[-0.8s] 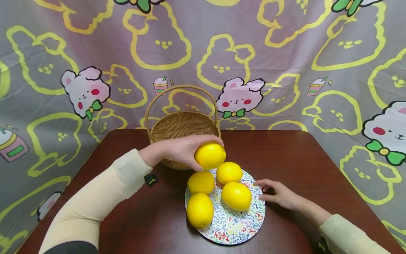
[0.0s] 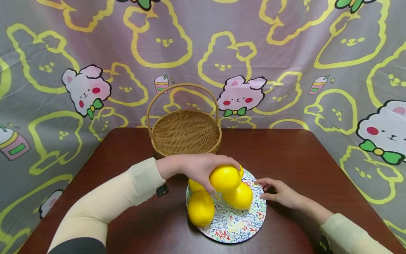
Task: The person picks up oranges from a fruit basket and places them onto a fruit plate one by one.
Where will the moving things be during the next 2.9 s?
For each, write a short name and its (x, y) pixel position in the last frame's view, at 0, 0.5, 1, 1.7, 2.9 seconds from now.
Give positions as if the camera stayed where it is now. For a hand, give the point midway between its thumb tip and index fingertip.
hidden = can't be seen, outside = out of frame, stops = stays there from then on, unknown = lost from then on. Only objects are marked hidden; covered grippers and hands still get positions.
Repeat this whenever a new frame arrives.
yellow-orange citrus fruit: (225, 179) (231, 200) (231, 212) (231, 219) (227, 221)
left hand: (228, 183) (233, 204) (233, 215) (232, 222) (229, 222)

